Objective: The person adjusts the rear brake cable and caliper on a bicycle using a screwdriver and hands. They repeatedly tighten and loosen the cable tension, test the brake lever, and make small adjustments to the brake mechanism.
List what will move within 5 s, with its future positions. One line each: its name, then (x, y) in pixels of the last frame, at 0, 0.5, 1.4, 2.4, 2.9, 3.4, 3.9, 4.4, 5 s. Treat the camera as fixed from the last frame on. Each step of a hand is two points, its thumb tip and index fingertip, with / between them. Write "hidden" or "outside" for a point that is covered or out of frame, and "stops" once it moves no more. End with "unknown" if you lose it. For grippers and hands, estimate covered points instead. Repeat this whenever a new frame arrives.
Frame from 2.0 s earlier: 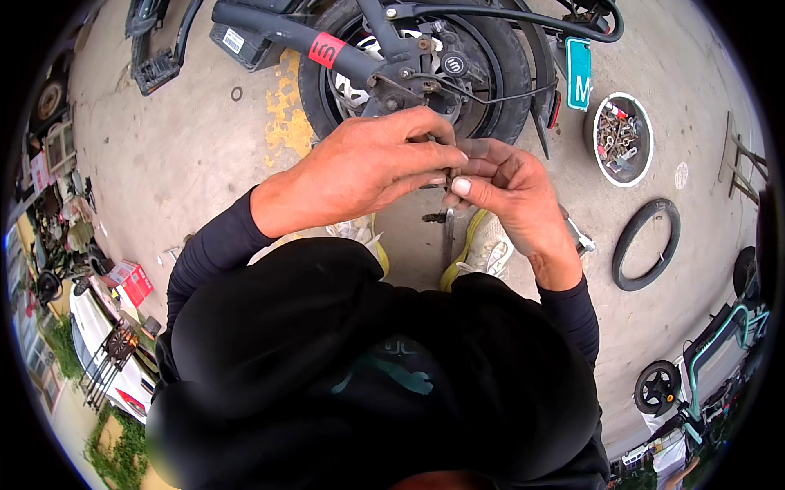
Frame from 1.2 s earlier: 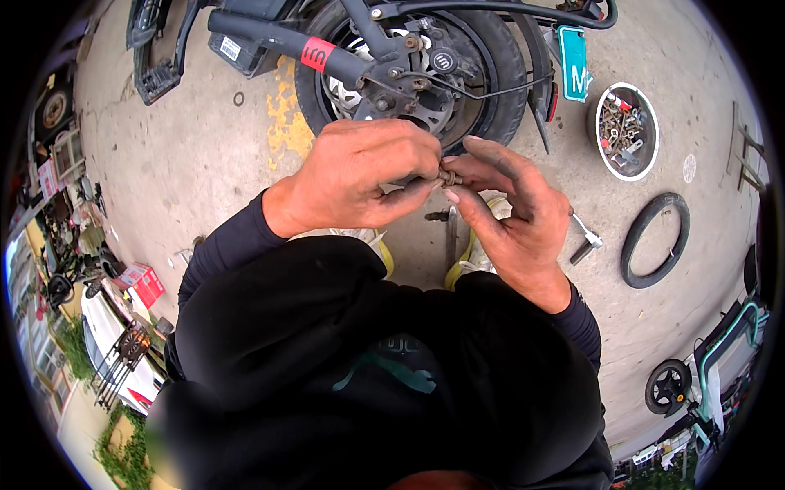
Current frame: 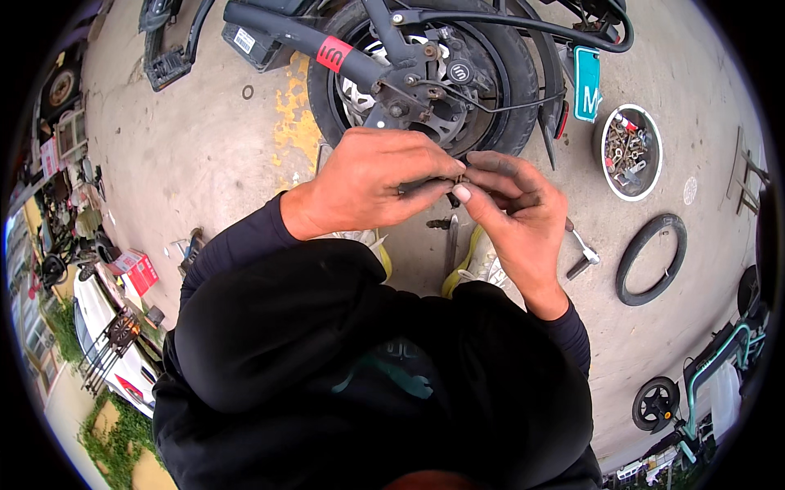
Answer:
small metal bolt: (460, 179) (388, 144) hidden hidden hidden hidden hidden hidden hidden
left hand: (436, 182)/(455, 167) (387, 139)/(401, 149) (430, 64)/(438, 43) (431, 63)/(438, 36) (438, 71)/(450, 41) (437, 65)/(440, 37) (439, 63)/(440, 38) stops
right hand: (457, 189)/(468, 154) (471, 152)/(463, 146) (459, 110)/(463, 115) (456, 130)/(451, 131) (452, 130)/(450, 134) (443, 112)/(437, 115) stops

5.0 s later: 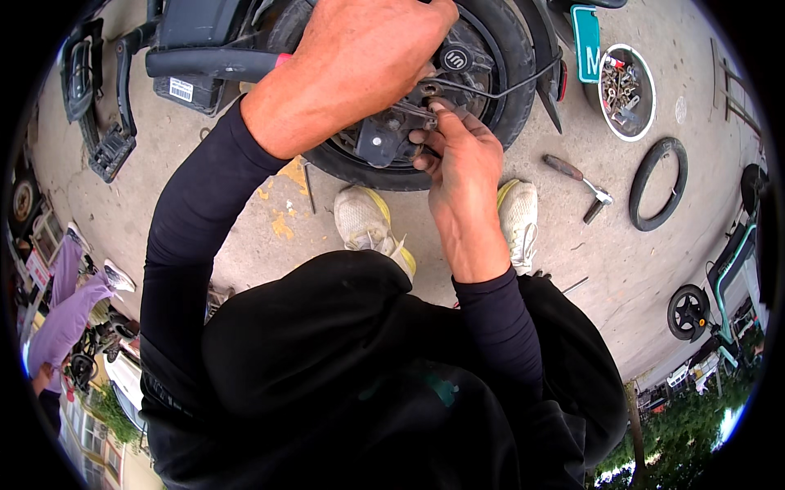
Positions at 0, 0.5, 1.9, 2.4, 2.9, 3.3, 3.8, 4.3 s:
L-shaped hex key: (309, 189) (309, 189) (309, 189) (309, 189) (309, 189) (311, 181) (318, 204) (510, 198)
left hand: (427, 49)/(418, 24) (425, 49)/(417, 22) (425, 50)/(420, 21) (321, 44)/(299, 32) (313, 191)/(303, 194) (324, 184)/(310, 191) (328, 215)/(317, 210) (471, 225)/(456, 198)
right hand: (439, 103)/(428, 102) (437, 99)/(431, 103) (437, 97)/(434, 102) (522, 113)/(495, 127) outside/(536, 6) (470, 208)/(470, 195) (468, 231)/(461, 193) (488, 197)/(493, 171)

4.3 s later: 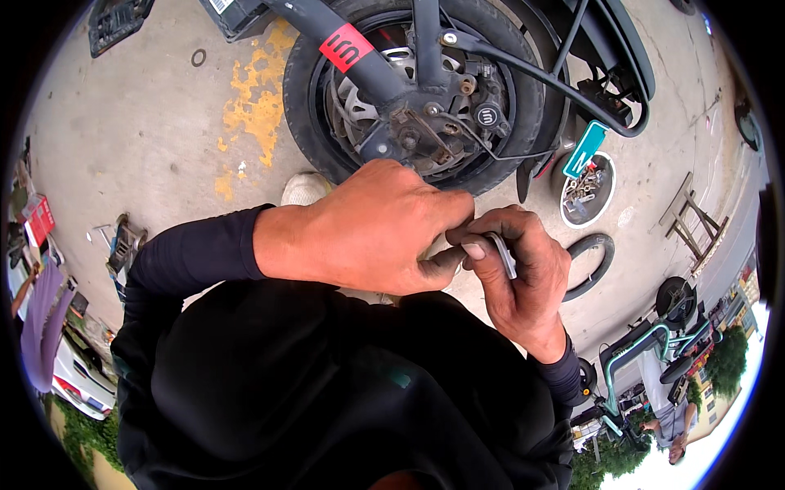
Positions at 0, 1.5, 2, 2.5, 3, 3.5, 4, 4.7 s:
L-shaped hex key: (502, 250) (464, 205) (482, 208) (454, 145) (454, 143) (473, 199) (450, 188) (499, 197)
left hand: (440, 255)/(439, 229) (399, 239)/(385, 224) (394, 239)/(382, 223) (397, 235)/(384, 220) (395, 221)/(387, 206) (397, 222)/(389, 209) (397, 220)/(389, 208) (402, 146)/(418, 130)
right hand: (470, 239)/(487, 221) (459, 184)/(464, 152) (470, 181)/(476, 154) (458, 186)/(464, 160) (458, 173)/(467, 156) (457, 175)/(471, 155) (451, 178)/(460, 150) (503, 186)/(509, 181)

